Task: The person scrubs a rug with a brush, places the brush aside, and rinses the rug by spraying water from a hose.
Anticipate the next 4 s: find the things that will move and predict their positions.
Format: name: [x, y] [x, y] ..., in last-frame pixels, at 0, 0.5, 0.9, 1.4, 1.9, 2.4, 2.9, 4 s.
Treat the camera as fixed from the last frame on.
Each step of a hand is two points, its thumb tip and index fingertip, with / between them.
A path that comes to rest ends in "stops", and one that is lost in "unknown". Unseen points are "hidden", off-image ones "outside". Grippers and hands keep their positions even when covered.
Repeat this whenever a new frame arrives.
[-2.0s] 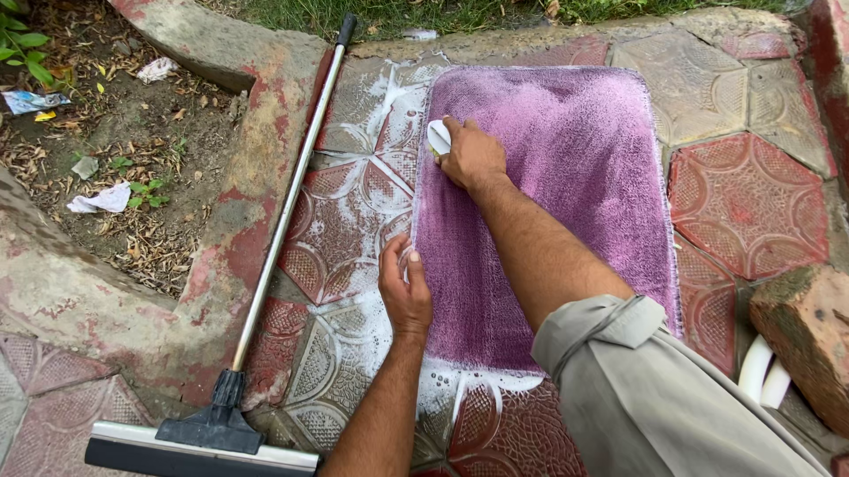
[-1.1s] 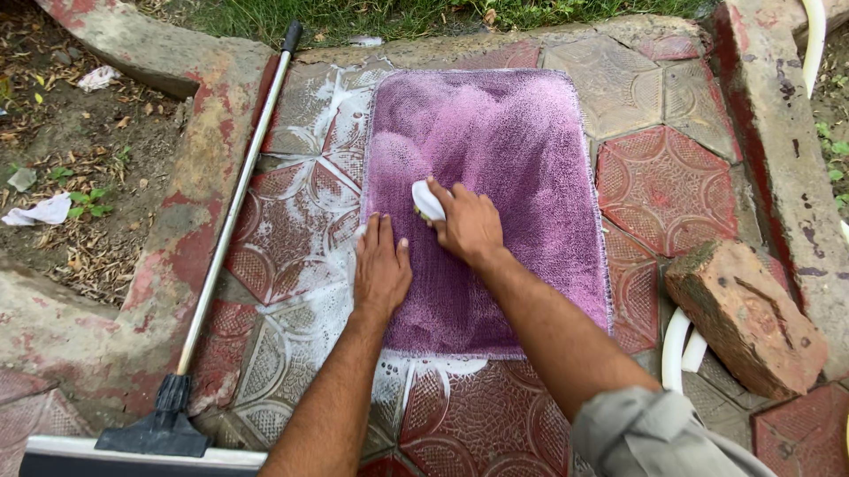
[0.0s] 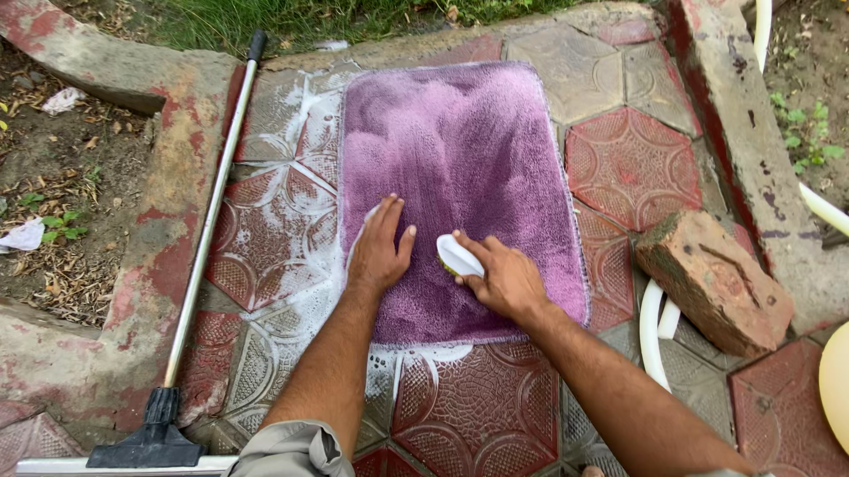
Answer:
white scrub brush: [459, 257] [446, 120] [453, 159] [482, 282] [524, 157] [520, 63] [401, 95] [474, 156]
left hand: [412, 226]/[398, 199] [417, 187]/[401, 176] [420, 189]/[404, 176] [447, 231]/[416, 205] [498, 182]/[472, 154] [459, 145]/[454, 140] [452, 137]/[430, 116] [434, 147]/[411, 121]
right hand: [457, 281]/[458, 233] [452, 138]/[449, 99] [454, 182]/[455, 137] [486, 306]/[484, 258] [521, 177]/[527, 134] [516, 80]/[531, 48] [408, 112]/[413, 80] [472, 176]/[482, 140]

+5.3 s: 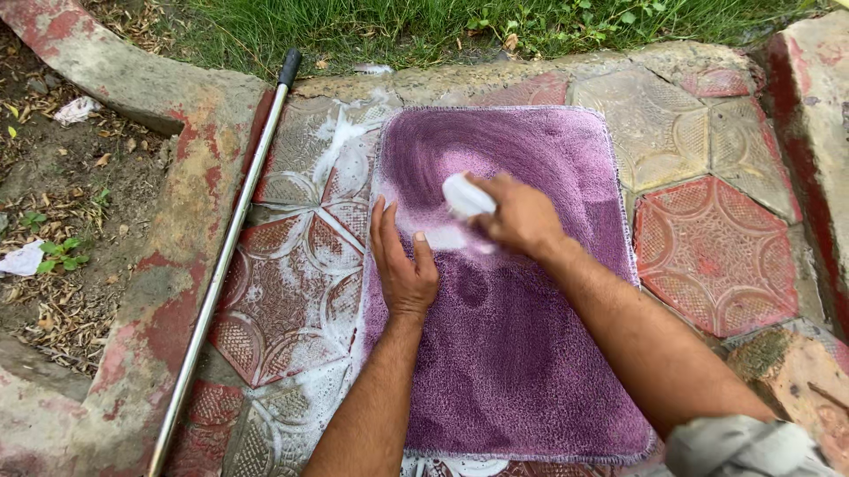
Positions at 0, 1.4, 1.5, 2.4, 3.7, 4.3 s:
white scrub brush: [467, 197] [495, 276] [485, 247] [409, 472] [375, 341] [532, 453]
left hand: [418, 234]/[391, 203] [418, 349]/[403, 311] [415, 359]/[400, 320] [359, 343]/[371, 311] [316, 342]/[325, 315] [417, 448]/[409, 406]
right hand: [469, 233]/[461, 186] [492, 302]/[494, 252] [487, 271]/[488, 223] outside/[413, 428] [377, 370]/[377, 315] outside/[552, 426]

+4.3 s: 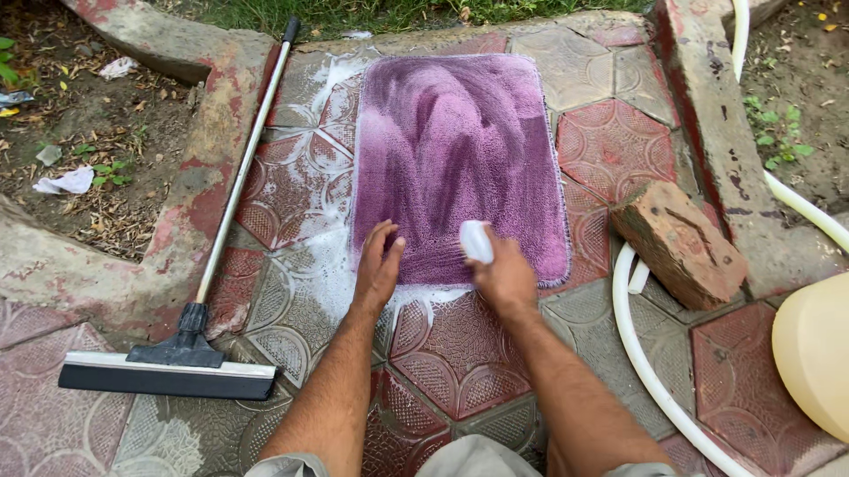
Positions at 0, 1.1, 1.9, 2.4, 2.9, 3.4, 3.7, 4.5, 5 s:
white scrub brush: [476, 242] [353, 285] [706, 246] outside outside hidden hidden hidden hidden
reddish-brown brick: [679, 244] [679, 244] [679, 244] [679, 244] [679, 244] [679, 244] [703, 233] [718, 216] [784, 223]
white garden hose: [630, 338] [630, 338] [630, 338] [630, 338] [630, 338] [630, 338] [570, 279] outside [555, 249]
left hand: [401, 238]/[396, 226] [306, 245]/[312, 236] [594, 228]/[605, 217] outside outside [779, 166]/[815, 127] [640, 233]/[690, 175] [686, 250]/[666, 188] [773, 270]/[734, 210]
right hand: [469, 262]/[488, 225] [360, 309]/[352, 265] [722, 293]/[725, 227] outside outside outside [622, 283]/[642, 270] [609, 288]/[615, 259] [596, 281]/[602, 259]

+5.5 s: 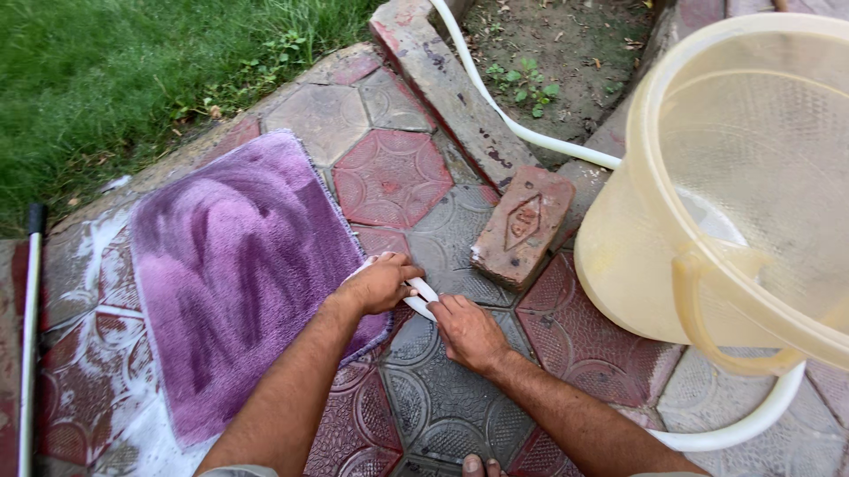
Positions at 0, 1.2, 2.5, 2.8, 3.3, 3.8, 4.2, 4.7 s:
white garden hose: [424, 299] [407, 398] [346, 462] [357, 444] [376, 454] [379, 453] [361, 471] [358, 475]
left hand: [414, 292]/[421, 278] [352, 356]/[344, 350] [269, 295]/[275, 285] [276, 292]/[276, 278] [275, 315]/[279, 301] [277, 319]/[282, 305] [256, 326]/[265, 315] [238, 334]/[245, 323]
right hand: [442, 328]/[431, 308] [305, 339]/[304, 334] [284, 365]/[286, 365] [307, 330]/[310, 332] [335, 313]/[339, 313] [325, 319]/[324, 320] [289, 354]/[289, 355] [271, 374]/[273, 377]

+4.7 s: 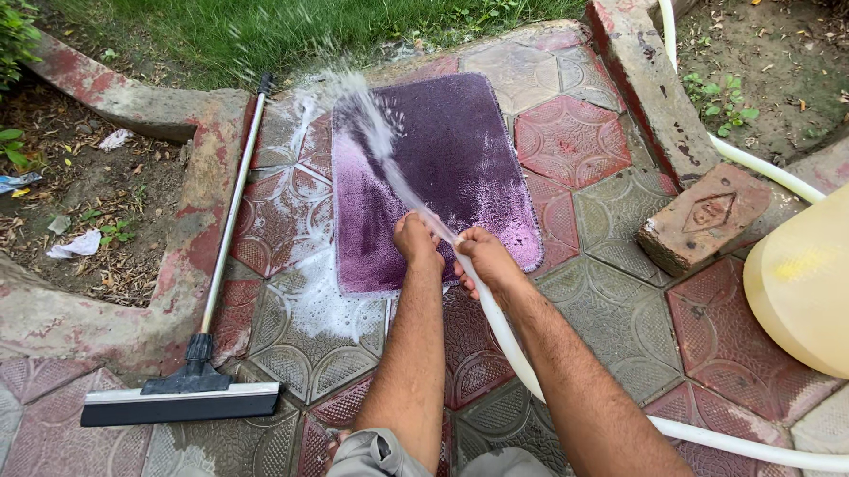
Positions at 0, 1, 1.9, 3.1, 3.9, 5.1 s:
white garden hose: [509, 344] [497, 348] [492, 351] [488, 353] [495, 373] [507, 378]
left hand: [413, 214]/[415, 210] [390, 234]/[399, 231] [373, 256]/[364, 250] [350, 263]/[344, 250] [397, 253]/[394, 248] [441, 244]/[441, 244]
right hand: [458, 242]/[459, 245] [446, 249]/[445, 250] [441, 251]/[438, 256] [422, 278]/[421, 280] [453, 274]/[446, 278] [515, 274]/[511, 273]

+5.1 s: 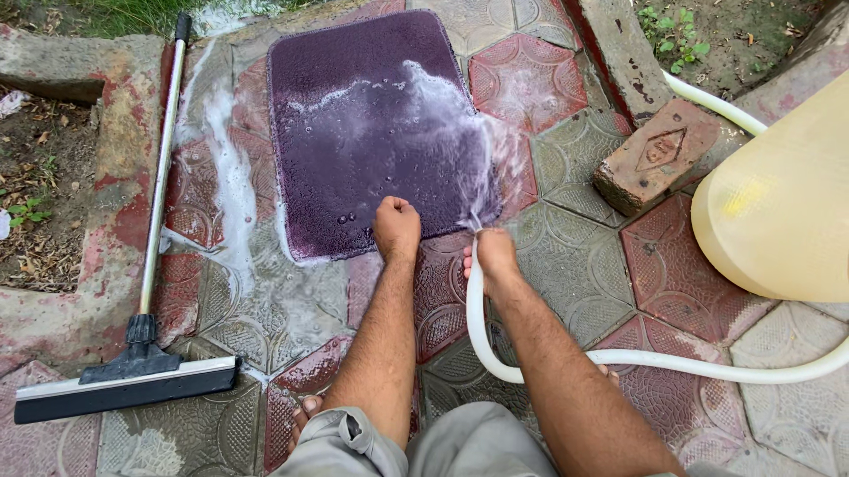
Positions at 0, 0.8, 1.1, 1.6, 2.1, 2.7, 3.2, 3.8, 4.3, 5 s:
white garden hose: [479, 334] [474, 339] [482, 333] [483, 335] [476, 341] [451, 347] [437, 350] [439, 345] [444, 340] [449, 333]
left hand: [405, 207]/[406, 207] [422, 208]/[422, 210] [421, 207]/[423, 210] [419, 208]/[424, 211] [386, 211]/[388, 208] [310, 248]/[306, 240] [271, 273]/[265, 259] [302, 234]/[300, 226] [320, 221]/[319, 213] [351, 205]/[356, 198]
right hand: [482, 232]/[477, 232] [464, 231]/[463, 233] [493, 218]/[492, 218] [500, 225]/[494, 227] [441, 242]/[434, 246] [388, 270]/[388, 273] [370, 281]/[369, 283] [380, 261]/[379, 265] [408, 248]/[409, 249] [413, 232]/[413, 229]

